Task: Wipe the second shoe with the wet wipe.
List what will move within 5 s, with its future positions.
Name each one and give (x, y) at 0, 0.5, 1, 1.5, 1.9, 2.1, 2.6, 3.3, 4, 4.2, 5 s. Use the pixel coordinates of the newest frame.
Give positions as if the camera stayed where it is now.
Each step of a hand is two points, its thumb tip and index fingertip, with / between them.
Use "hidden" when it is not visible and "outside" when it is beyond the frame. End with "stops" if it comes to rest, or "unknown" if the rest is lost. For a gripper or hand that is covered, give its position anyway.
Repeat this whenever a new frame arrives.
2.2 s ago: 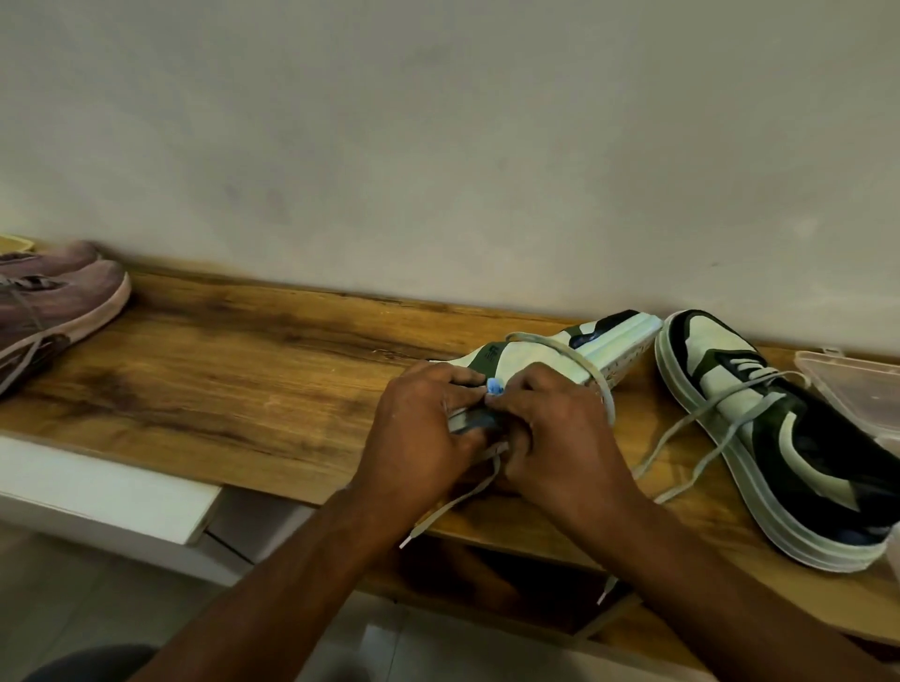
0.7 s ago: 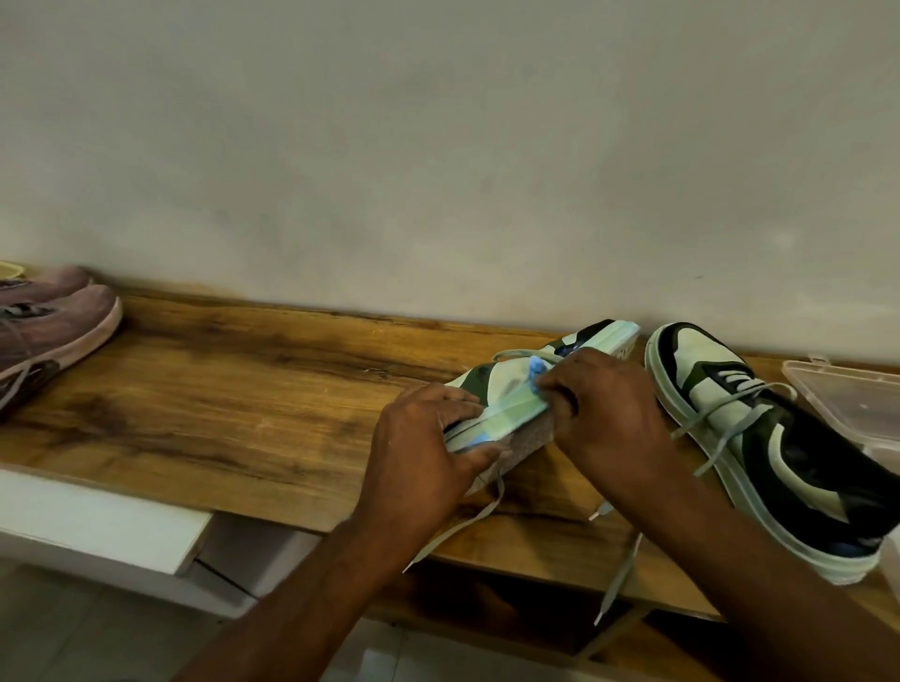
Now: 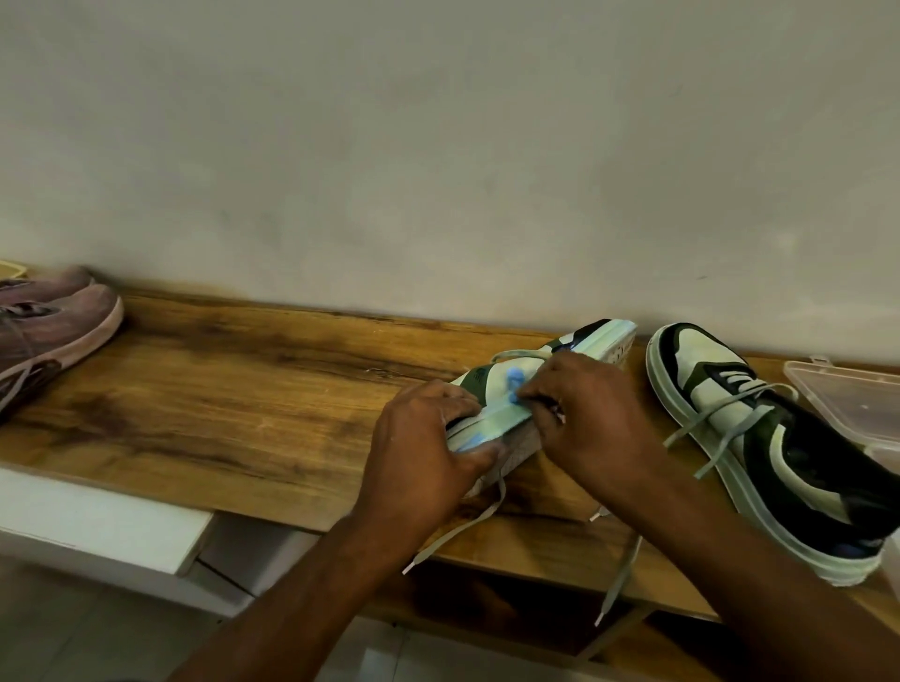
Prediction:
green, white and black sneaker: (506, 397) (500, 416) (516, 406) (523, 423) (525, 424) (524, 425) (523, 426) (540, 421) stops
blue wet wipe: (516, 382) (539, 380) (525, 414) (578, 382) (604, 370) (549, 387) (547, 391) (626, 367) (559, 402) (643, 363) (638, 360)
left hand: (498, 447)/(482, 400) (467, 462)/(457, 413) (519, 456)/(505, 394) (531, 467)/(517, 404) (535, 466)/(520, 405) (526, 472)/(517, 410) (528, 469)/(518, 411) (560, 469)/(536, 410) (544, 465)/(527, 408) (547, 470)/(530, 408) (550, 471)/(534, 409)
right hand: (532, 410)/(513, 397) (547, 404)/(536, 378) (538, 485)/(522, 438) (592, 430)/(575, 401) (622, 396)/(611, 402) (541, 446)/(536, 419) (554, 445)/(537, 419) (643, 404)/(623, 382) (576, 458)/(556, 424) (666, 395)/(644, 373) (659, 384)/(635, 367)

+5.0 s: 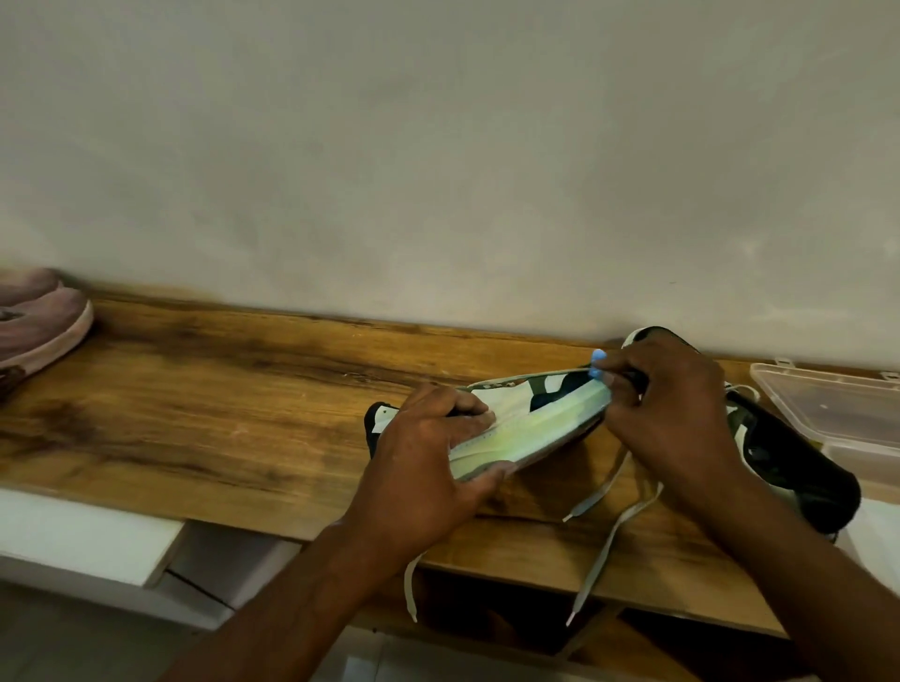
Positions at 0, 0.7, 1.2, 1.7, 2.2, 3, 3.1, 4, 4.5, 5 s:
green, white and black sneaker: (503, 423) (499, 418) (502, 423) (498, 427) (477, 425) (430, 416) (426, 414) (422, 411) (422, 413) (448, 404)
blue wet wipe: (598, 363) (567, 381) (615, 367) (639, 369) (610, 400) (563, 436) (564, 437) (565, 452) (553, 453) (552, 469)
left hand: (510, 472)/(496, 412) (507, 458)/(489, 404) (509, 470)/(495, 413) (485, 477)/(486, 423) (445, 478)/(456, 435) (515, 479)/(527, 420) (515, 468)/(532, 412) (511, 461)/(530, 422) (509, 460)/(531, 419) (528, 488)/(526, 447)
right hand: (617, 386)/(594, 369) (587, 418)/(575, 402) (633, 384)/(616, 361) (660, 384)/(644, 362) (621, 403)/(610, 395) (568, 450)/(563, 417) (565, 455)/(564, 427) (551, 473)/(554, 465) (542, 472)/(551, 466) (556, 490)/(552, 461)

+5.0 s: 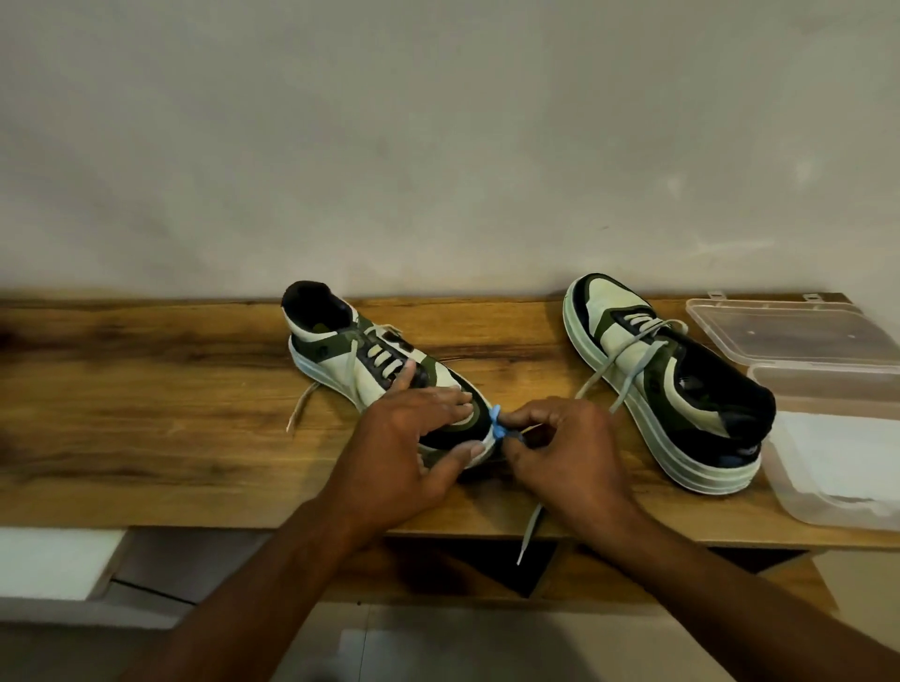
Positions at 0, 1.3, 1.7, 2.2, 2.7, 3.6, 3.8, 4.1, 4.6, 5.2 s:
green, white and black sneaker: (387, 373) (402, 363) (404, 360) (398, 361) (389, 362) (422, 374) (425, 373) (428, 376) (432, 375) (417, 369)
blue wet wipe: (498, 423) (466, 423) (467, 403) (463, 419) (431, 438) (437, 434) (441, 430) (399, 465) (408, 455) (410, 427)
left hand: (474, 445)/(470, 405) (452, 450)/(431, 436) (453, 453)/(432, 440) (449, 450)/(431, 436) (425, 452)/(361, 362) (392, 486)/(379, 364) (408, 471)/(382, 358) (409, 445)/(382, 359) (413, 475)/(381, 362) (406, 471)/(378, 366)
right hand: (504, 443)/(497, 416) (478, 440)/(467, 429) (480, 415)/(464, 399) (479, 433)/(461, 417) (440, 449)/(433, 437) (438, 446)/(436, 434) (444, 439)/(440, 430) (412, 486)/(398, 465) (419, 479)/(409, 462) (423, 447)/(414, 424)

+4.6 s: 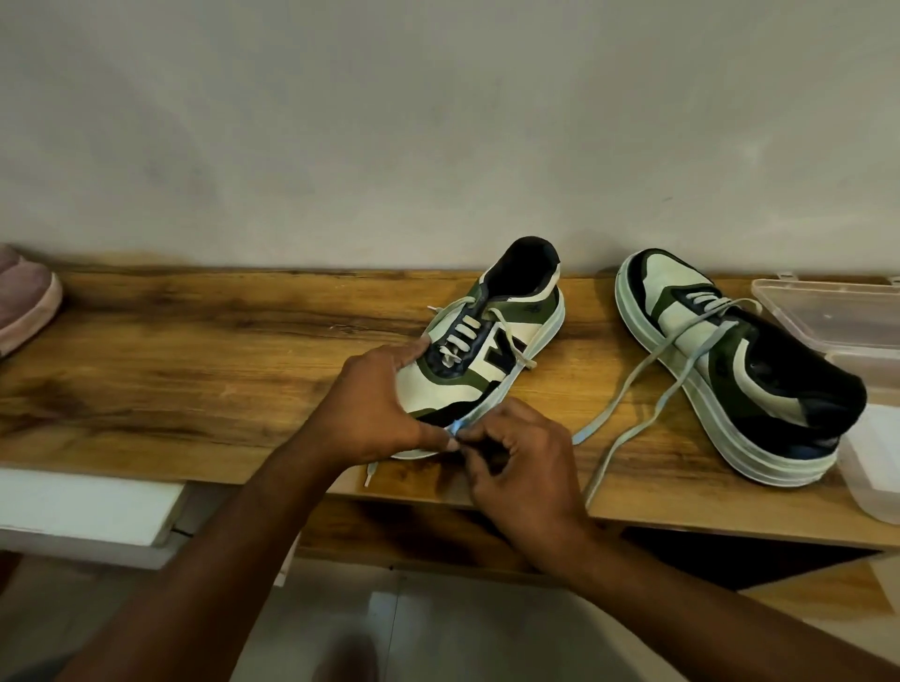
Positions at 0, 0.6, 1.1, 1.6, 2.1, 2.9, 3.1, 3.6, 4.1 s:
green, white and black sneaker: (481, 349) (467, 342) (470, 338) (472, 340) (473, 340) (459, 317) (454, 317) (457, 331) (456, 338)
blue wet wipe: (456, 429) (460, 400) (460, 381) (445, 382) (463, 362) (476, 308) (467, 311) (502, 312) (502, 313)
left hand: (461, 448)/(427, 334) (456, 444)/(425, 338) (441, 442)/(427, 346) (437, 447)/(426, 348) (432, 447)/(426, 349) (477, 404)/(435, 301) (464, 378)/(447, 315) (465, 399)/(454, 335) (457, 393)/(446, 334)
right hand: (465, 453)/(457, 436) (472, 422)/(464, 397) (478, 410)/(466, 382) (466, 405)/(453, 383) (486, 389)/(471, 370) (496, 335)/(482, 300) (486, 345)/(471, 308) (514, 325)/(510, 302) (515, 335)/(505, 310)

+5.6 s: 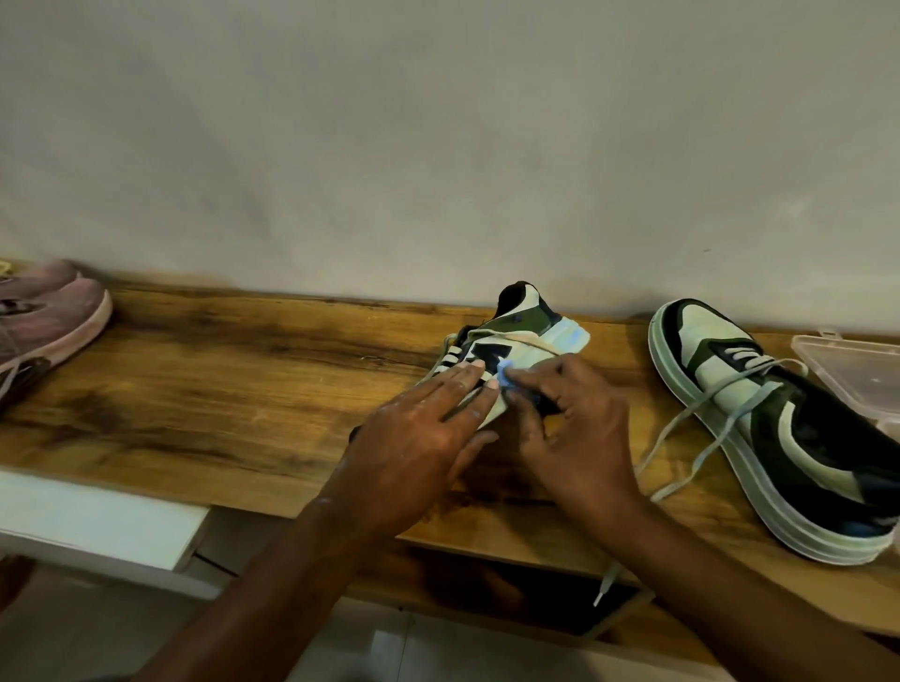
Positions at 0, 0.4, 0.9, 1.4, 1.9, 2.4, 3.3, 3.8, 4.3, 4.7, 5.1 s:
green, white and black sneaker: (482, 371) (486, 369) (485, 370) (486, 369) (488, 370) (480, 380) (467, 383) stops
blue wet wipe: (505, 373) (530, 365) (510, 380) (495, 381) (521, 366) (525, 346) (586, 356) (590, 354) (577, 352) (590, 355) (562, 371)
left hand: (488, 434)/(488, 384) (488, 434)/(493, 388) (480, 436)/(488, 394) (475, 437)/(486, 395) (479, 444)/(491, 404) (488, 460)/(498, 426) (461, 445)/(476, 402) (458, 451)/(466, 410) (459, 448)/(470, 406) (454, 446)/(467, 401) (440, 454)/(483, 399)
right hand: (517, 392)/(512, 366) (539, 381)/(534, 355) (524, 396)/(514, 370) (511, 412)/(499, 383) (517, 397)/(505, 370) (535, 373)/(523, 353) (595, 372)/(589, 339) (601, 373)/(590, 348) (586, 378)/(573, 351) (604, 367)/(593, 344) (561, 386)/(565, 355)

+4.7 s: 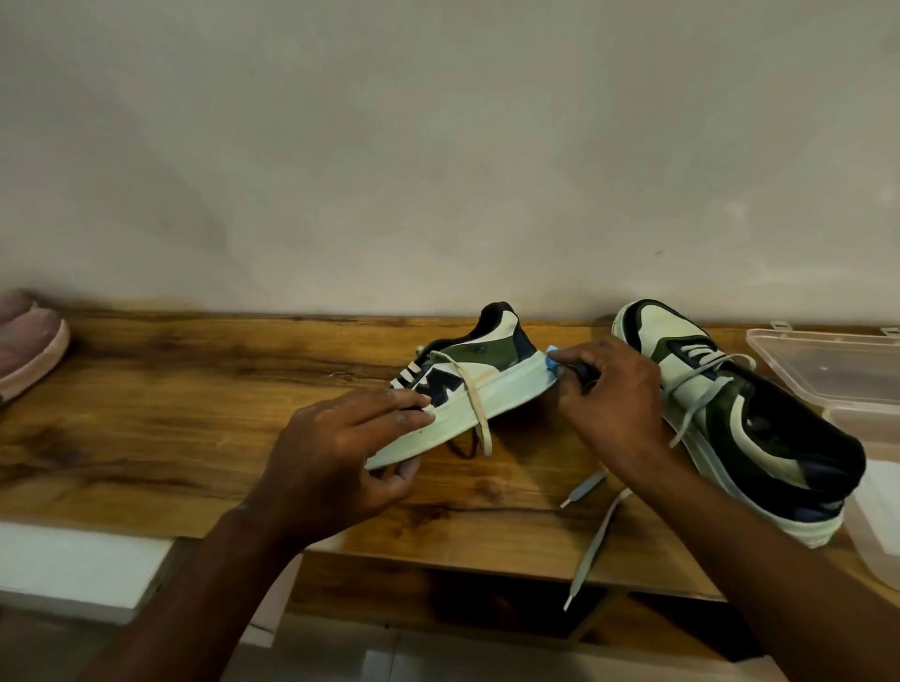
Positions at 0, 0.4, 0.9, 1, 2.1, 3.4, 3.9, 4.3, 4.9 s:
green, white and black sneaker: (436, 395) (431, 394) (431, 391) (430, 394) (393, 399) (379, 397) (376, 396) (369, 397) (369, 398)
blue wet wipe: (551, 360) (523, 378) (517, 366) (546, 358) (517, 430) (487, 434) (465, 438) (458, 436) (486, 418)
left hand: (418, 460)/(429, 414) (407, 469)/(446, 411) (414, 468)/(448, 415) (413, 472)/(448, 421) (487, 459)/(502, 431) (459, 435)/(448, 375) stops
right hand: (566, 371)/(554, 349) (524, 392)/(526, 362) (525, 384)/(527, 363) (553, 370)/(552, 353) (522, 443)/(508, 415) (491, 445)/(490, 439) (464, 454)/(463, 449) (459, 467)/(452, 456) (489, 423)/(493, 417)

